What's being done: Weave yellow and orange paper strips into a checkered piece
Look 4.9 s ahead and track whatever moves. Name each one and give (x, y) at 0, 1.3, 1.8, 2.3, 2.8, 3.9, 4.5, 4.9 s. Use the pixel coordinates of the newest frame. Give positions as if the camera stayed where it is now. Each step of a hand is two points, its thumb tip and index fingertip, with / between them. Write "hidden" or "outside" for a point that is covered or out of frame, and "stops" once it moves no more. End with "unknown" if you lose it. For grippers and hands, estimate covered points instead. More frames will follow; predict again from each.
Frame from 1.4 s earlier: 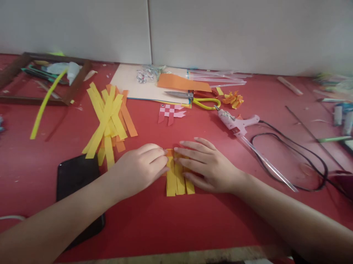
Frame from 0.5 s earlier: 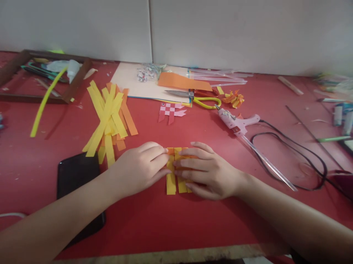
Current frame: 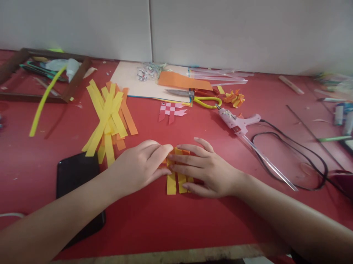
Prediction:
left hand: (171, 169)/(169, 150) (163, 161)/(163, 163) (161, 163)/(169, 157) (166, 165)/(171, 157) (178, 175)/(172, 161) (179, 189)/(172, 169) (176, 171)/(175, 158) (175, 175)/(177, 157)
right hand: (186, 182)/(171, 169) (183, 194)/(168, 180) (187, 198)/(172, 180) (186, 166)/(180, 158) (185, 168)/(181, 160) (184, 172)/(178, 158) (184, 173)/(179, 158) (187, 170)/(181, 151)

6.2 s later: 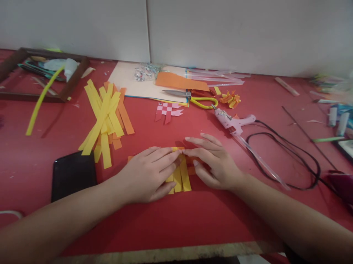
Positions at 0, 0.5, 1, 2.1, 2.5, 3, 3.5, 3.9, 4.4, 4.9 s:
left hand: (174, 180)/(177, 164) (168, 177)/(178, 162) (168, 178)/(180, 162) (171, 177)/(180, 161) (172, 180)/(184, 170) stops
right hand: (197, 161)/(186, 155) (198, 161)/(186, 154) (202, 155)/(190, 151) (195, 160)/(198, 159) (195, 159)/(197, 160) (195, 157)/(193, 158) (194, 157)/(194, 161) (195, 155)/(193, 153) (200, 155)/(197, 154) (195, 158)/(196, 151)

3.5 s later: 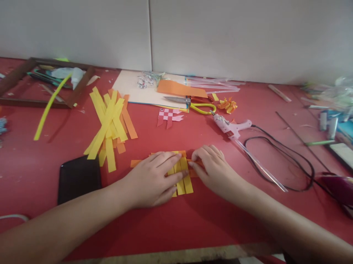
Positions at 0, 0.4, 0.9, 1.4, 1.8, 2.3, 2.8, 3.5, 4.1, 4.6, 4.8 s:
right hand: (195, 161)/(195, 164) (196, 159)/(194, 157) (200, 158)/(198, 158) (196, 161)/(197, 155) (194, 166)/(192, 155) (197, 164)/(192, 164) (201, 166)/(189, 165) (197, 164)/(190, 164) stops

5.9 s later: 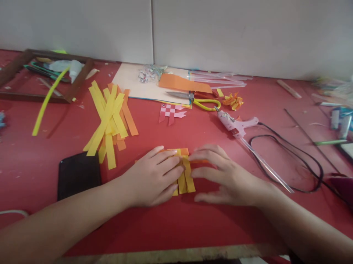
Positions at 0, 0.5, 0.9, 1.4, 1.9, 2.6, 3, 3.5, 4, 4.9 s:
left hand: (177, 183)/(183, 169) (176, 185)/(180, 171) (175, 185)/(186, 169) (177, 188)/(191, 161) (179, 185)/(191, 156) (179, 189)/(187, 170) (179, 189)/(188, 170) (179, 189)/(188, 170) (173, 176)/(186, 159) (170, 171)/(188, 157)
right hand: (196, 190)/(193, 176) (200, 175)/(195, 177) (201, 137)/(196, 140) (186, 130)/(184, 131) (210, 167)/(206, 153) (203, 160)/(199, 160) (209, 156)/(208, 160) (214, 154)/(213, 155) (207, 169)/(204, 155) (187, 152)/(202, 132)

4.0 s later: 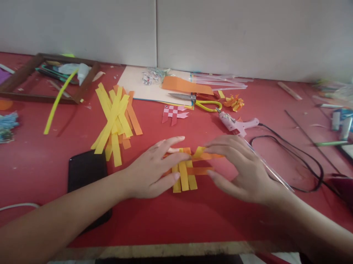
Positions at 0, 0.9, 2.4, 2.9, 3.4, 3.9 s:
left hand: (176, 173)/(189, 157) (174, 168)/(191, 155) (179, 171)/(194, 160) (176, 167)/(189, 150) stops
right hand: (209, 167)/(206, 153) (189, 151)/(204, 132) (215, 157)/(216, 154) (204, 159)/(198, 155) (206, 155)/(205, 149) (207, 158)/(200, 157)

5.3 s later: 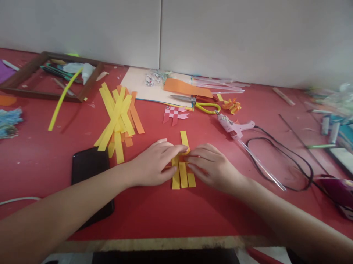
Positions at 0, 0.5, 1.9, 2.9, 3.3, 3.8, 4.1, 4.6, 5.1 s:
left hand: (177, 167)/(187, 150) (181, 180)/(189, 149) (177, 169)/(180, 167) (169, 152)/(183, 151) (172, 158)/(180, 158) (179, 169)/(178, 161) (178, 159)/(182, 153) stops
right hand: (193, 164)/(186, 164) (189, 166)/(185, 164) (191, 165)/(185, 163) (191, 165)/(186, 164) (193, 166)/(186, 165) (191, 165)/(185, 164) (193, 165)/(183, 164) (192, 163)/(189, 164) (198, 168)/(187, 163)

